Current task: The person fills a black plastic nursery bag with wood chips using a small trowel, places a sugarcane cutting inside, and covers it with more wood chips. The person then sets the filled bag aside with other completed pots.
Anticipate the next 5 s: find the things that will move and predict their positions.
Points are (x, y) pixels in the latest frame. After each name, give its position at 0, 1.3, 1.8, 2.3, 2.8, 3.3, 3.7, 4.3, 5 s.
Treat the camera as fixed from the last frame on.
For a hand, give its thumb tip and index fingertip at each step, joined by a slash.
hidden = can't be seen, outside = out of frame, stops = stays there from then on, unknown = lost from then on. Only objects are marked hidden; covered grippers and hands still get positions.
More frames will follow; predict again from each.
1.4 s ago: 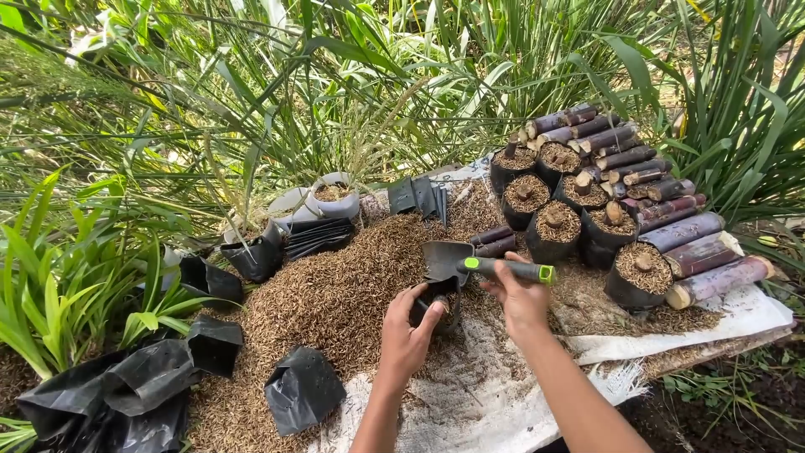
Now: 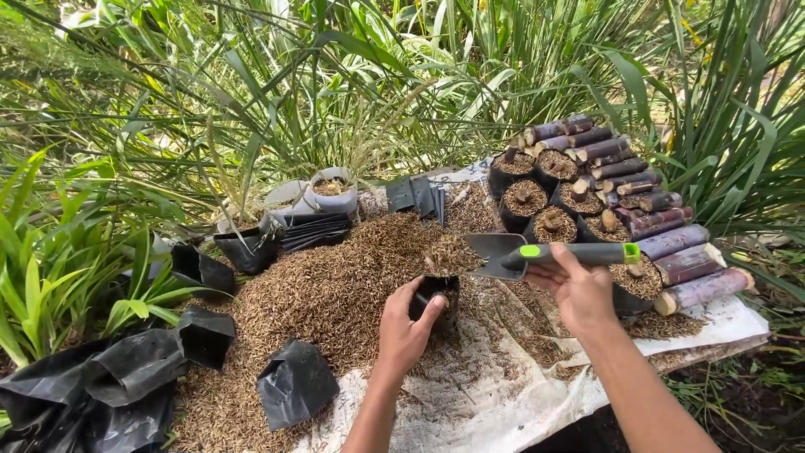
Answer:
garden trowel with gray and green handle: (541, 253) (520, 258) (490, 268) (505, 266) (497, 283) (505, 273) (527, 243) (485, 264) (473, 271)
left hand: (439, 299)/(420, 277) (464, 322)/(422, 271) (464, 320)/(423, 267) (463, 319)/(423, 268) (468, 322)/(426, 269) (461, 323)/(421, 270) stops
right hand: (553, 250)/(548, 252) (525, 252)/(531, 251) (486, 279)/(484, 259) (509, 290)/(503, 260) (511, 313)/(493, 293) (514, 305)/(507, 277) (527, 246)/(541, 232) (496, 273)/(504, 264) (486, 277)/(492, 270)

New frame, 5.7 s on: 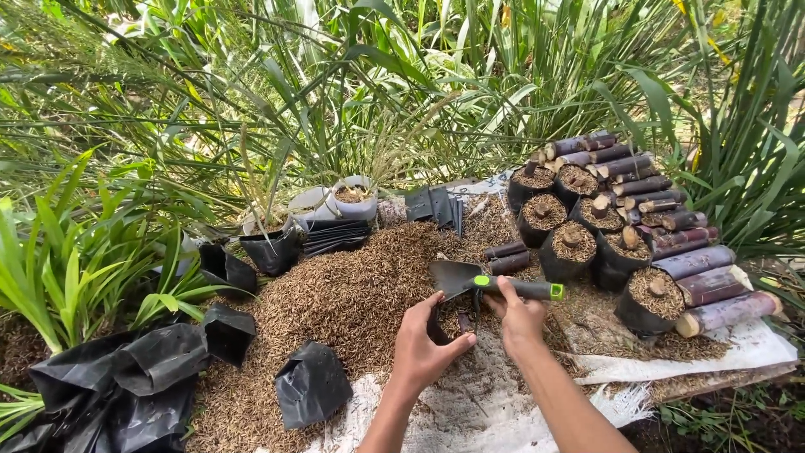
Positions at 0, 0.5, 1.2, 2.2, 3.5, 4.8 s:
garden trowel with gray and green handle: (488, 282) (498, 278) (567, 287) (528, 271) (514, 302) (486, 280)
left hand: (476, 337)/(439, 292) (474, 337)/(437, 292) (473, 322)/(439, 286) (476, 327)/(438, 288) (456, 311)/(440, 291) (450, 315)/(437, 295)
right hand: (502, 283)/(510, 286) (516, 279)/(518, 285) (590, 281)/(589, 283) (534, 261)/(547, 262) (509, 315)/(514, 293) (504, 282)/(503, 283)

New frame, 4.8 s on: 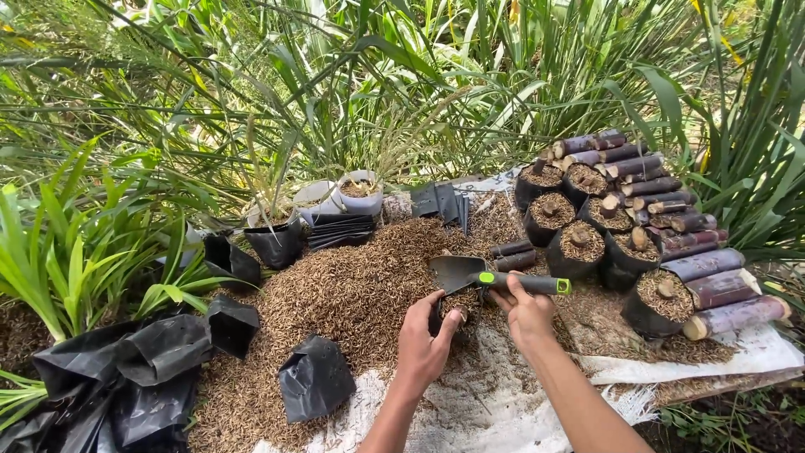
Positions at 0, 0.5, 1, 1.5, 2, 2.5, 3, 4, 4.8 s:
garden trowel with gray and green handle: (492, 278) (492, 280) (535, 268) (582, 272) (581, 276) (554, 268) (526, 257) (518, 262) (526, 279)
left hand: (456, 312)/(442, 292) (457, 311)/(441, 292) (455, 309)/(442, 292) (457, 298)/(443, 287) (457, 293)/(444, 285) stops
right hand: (510, 280)/(509, 282) (512, 281)/(512, 283) (558, 268)/(554, 271) (616, 257)/(613, 270) (607, 258)/(612, 272) (562, 249)/(572, 263) (521, 245)/(538, 251) (511, 245)/(531, 257) (525, 282)/(531, 268)

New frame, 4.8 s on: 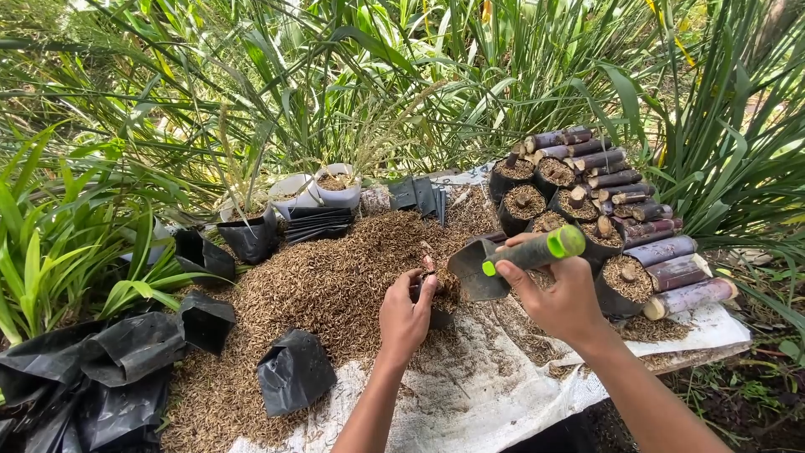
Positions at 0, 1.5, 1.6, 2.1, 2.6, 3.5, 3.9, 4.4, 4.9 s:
garden trowel with gray and green handle: (501, 263) (528, 270) (528, 270) (527, 276) (532, 293) (549, 336) (504, 303) (480, 271) (466, 272)
right hand: (499, 266)/(504, 252) (542, 269)/(550, 261) (536, 268)/(546, 259) (540, 275)/(554, 267) (549, 291)/(559, 285) (566, 349)/(571, 348) (512, 320)/(522, 305) (486, 288)/(497, 268) (479, 285)/(483, 270)

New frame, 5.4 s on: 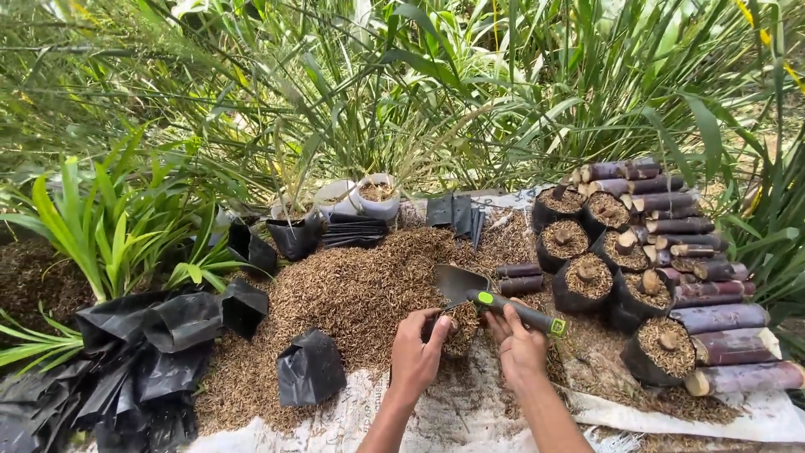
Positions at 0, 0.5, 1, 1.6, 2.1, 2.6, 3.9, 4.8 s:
garden trowel with gray and green handle: (491, 299) (541, 298) (586, 337) (551, 332) (541, 323) (536, 327) (541, 357) (546, 354)
left hand: (446, 318)/(440, 313) (448, 316)/(441, 313) (459, 306)/(446, 314) (456, 310)/(443, 321) (453, 312)/(440, 322) (456, 312)/(441, 323) (453, 306)/(439, 322) (449, 304)/(432, 322)
right hand: (505, 311)/(507, 306) (564, 308)/(565, 303) (617, 340)/(621, 343) (567, 322)/(583, 325) (558, 309)/(570, 317) (531, 335)/(554, 326) (555, 375)/(574, 357) (519, 346)/(538, 328)

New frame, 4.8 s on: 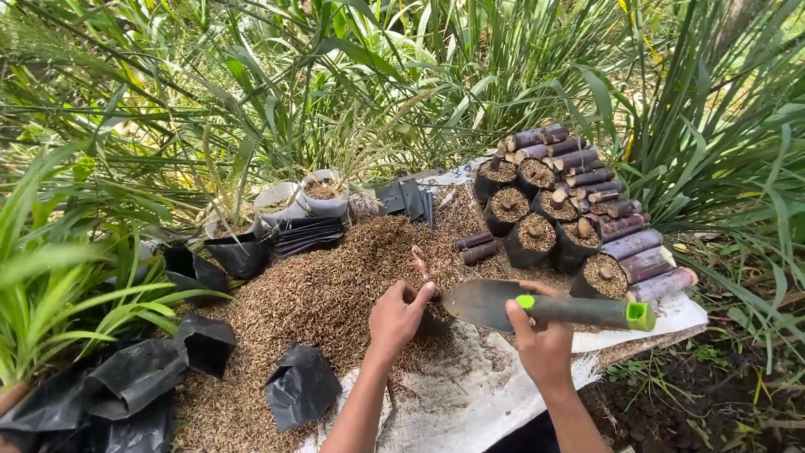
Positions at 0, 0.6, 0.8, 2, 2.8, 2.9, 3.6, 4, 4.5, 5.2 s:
garden trowel with gray and green handle: (532, 306) (536, 327) (538, 330) (532, 305) (525, 327) (515, 330) (507, 332) (501, 343) (497, 316) (491, 322)
black plastic nursery bag: (428, 313) (434, 310) stops
left hand: (431, 284)/(416, 305) (448, 279)/(426, 300) (452, 281)/(427, 300) (448, 286)/(422, 303) (454, 287)/(432, 300) (452, 289)/(431, 297) (448, 288)/(439, 277) (446, 286)/(438, 281) (444, 288)/(433, 283) (439, 291)/(431, 286)
right hand: (509, 305)/(520, 286) (515, 325)/(524, 308) (515, 327)/(525, 311) (514, 303)/(524, 286) (508, 330)/(519, 310) (502, 335)/(511, 314) (512, 352)/(504, 318) (508, 355)/(494, 330) (488, 338)/(480, 326) (492, 343)/(494, 333)

